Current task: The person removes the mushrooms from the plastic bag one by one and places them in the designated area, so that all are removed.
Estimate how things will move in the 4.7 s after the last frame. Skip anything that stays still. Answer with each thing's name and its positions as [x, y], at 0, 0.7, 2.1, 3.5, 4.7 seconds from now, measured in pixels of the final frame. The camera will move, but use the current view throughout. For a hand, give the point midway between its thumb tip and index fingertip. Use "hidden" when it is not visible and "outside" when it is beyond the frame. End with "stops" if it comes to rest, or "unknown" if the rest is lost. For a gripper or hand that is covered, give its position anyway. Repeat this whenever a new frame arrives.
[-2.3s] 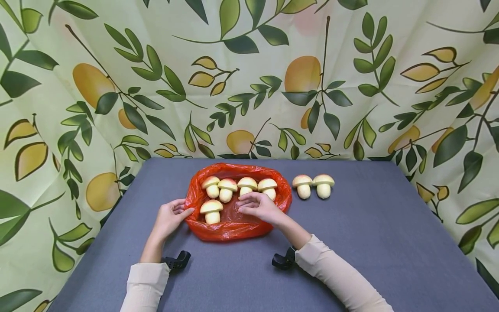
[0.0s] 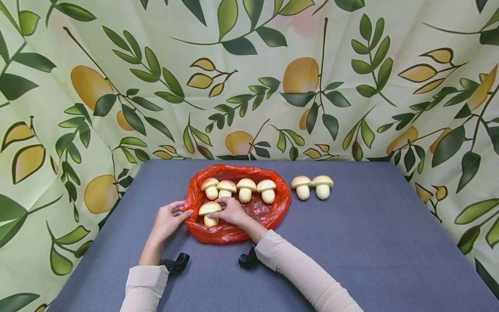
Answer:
cream toy mushroom: [210, 211] [212, 210] [224, 208] [252, 209] [285, 207]
right hand: [212, 212] [214, 210] [227, 205] [255, 206] [290, 203]

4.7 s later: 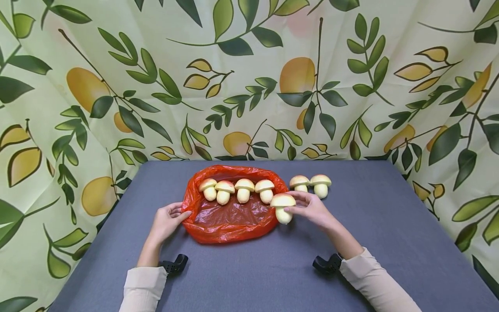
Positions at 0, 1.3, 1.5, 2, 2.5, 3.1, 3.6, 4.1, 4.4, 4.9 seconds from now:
cream toy mushroom: [283, 206] [312, 200] [316, 198] [327, 195] [337, 193] [342, 190] [344, 188] stops
right hand: [288, 203] [320, 196] [323, 194] [335, 191] [343, 190] [350, 187] [353, 186] [353, 184] [354, 183] [350, 181]

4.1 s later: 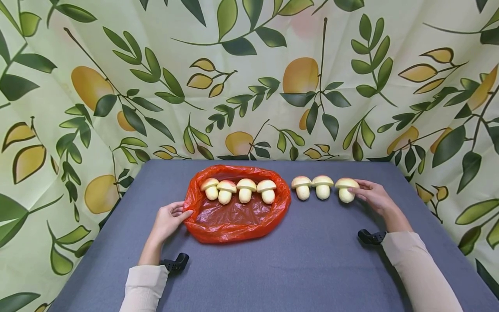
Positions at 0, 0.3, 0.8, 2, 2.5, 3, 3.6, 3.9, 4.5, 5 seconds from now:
right hand: [355, 185] [356, 184] [353, 182] [356, 182] [360, 180] [361, 177] [344, 180] [333, 183] [314, 189] [301, 192]

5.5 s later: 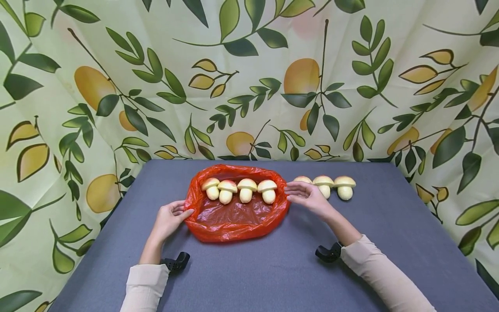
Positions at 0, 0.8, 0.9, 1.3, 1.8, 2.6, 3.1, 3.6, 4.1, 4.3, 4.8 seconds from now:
cream toy mushroom: [267, 190] [267, 190] [267, 190] [267, 191] [258, 202] [255, 204] [254, 204] [256, 202] [257, 199] [257, 200] [265, 201]
right hand: [290, 193] [277, 187] [276, 187] [273, 188] [267, 199] [257, 200] [257, 200] [258, 198] [259, 195] [260, 196] [268, 197]

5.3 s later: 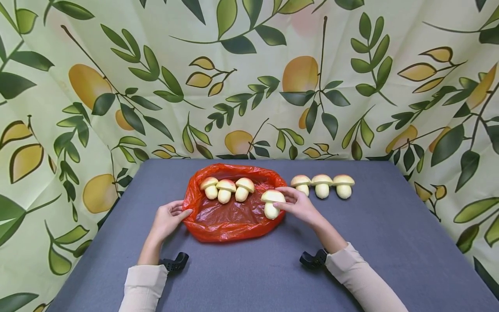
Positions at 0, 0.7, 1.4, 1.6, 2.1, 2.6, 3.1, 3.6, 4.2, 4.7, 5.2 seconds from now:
cream toy mushroom: [272, 203] [292, 203] [306, 209] stops
right hand: [277, 198] [298, 199] [310, 205] [312, 206] [312, 207] [312, 205] [312, 204] [313, 204] [323, 196] [302, 195] [280, 199]

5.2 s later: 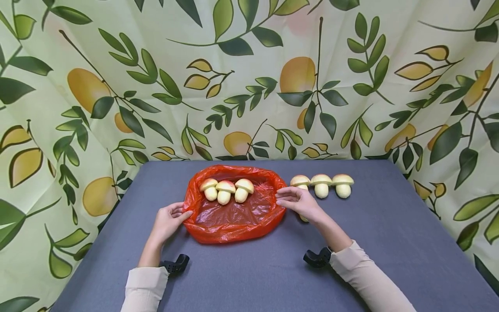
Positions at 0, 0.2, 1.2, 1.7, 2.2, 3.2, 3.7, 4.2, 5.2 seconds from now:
cream toy mushroom: [243, 190] [243, 190] [243, 190] [243, 190] [243, 189] [244, 190] [243, 192] [244, 198] [255, 202]
right hand: [279, 199] [274, 200] [256, 190] [251, 187] [248, 187] [248, 187] [248, 188] [249, 194] [260, 198]

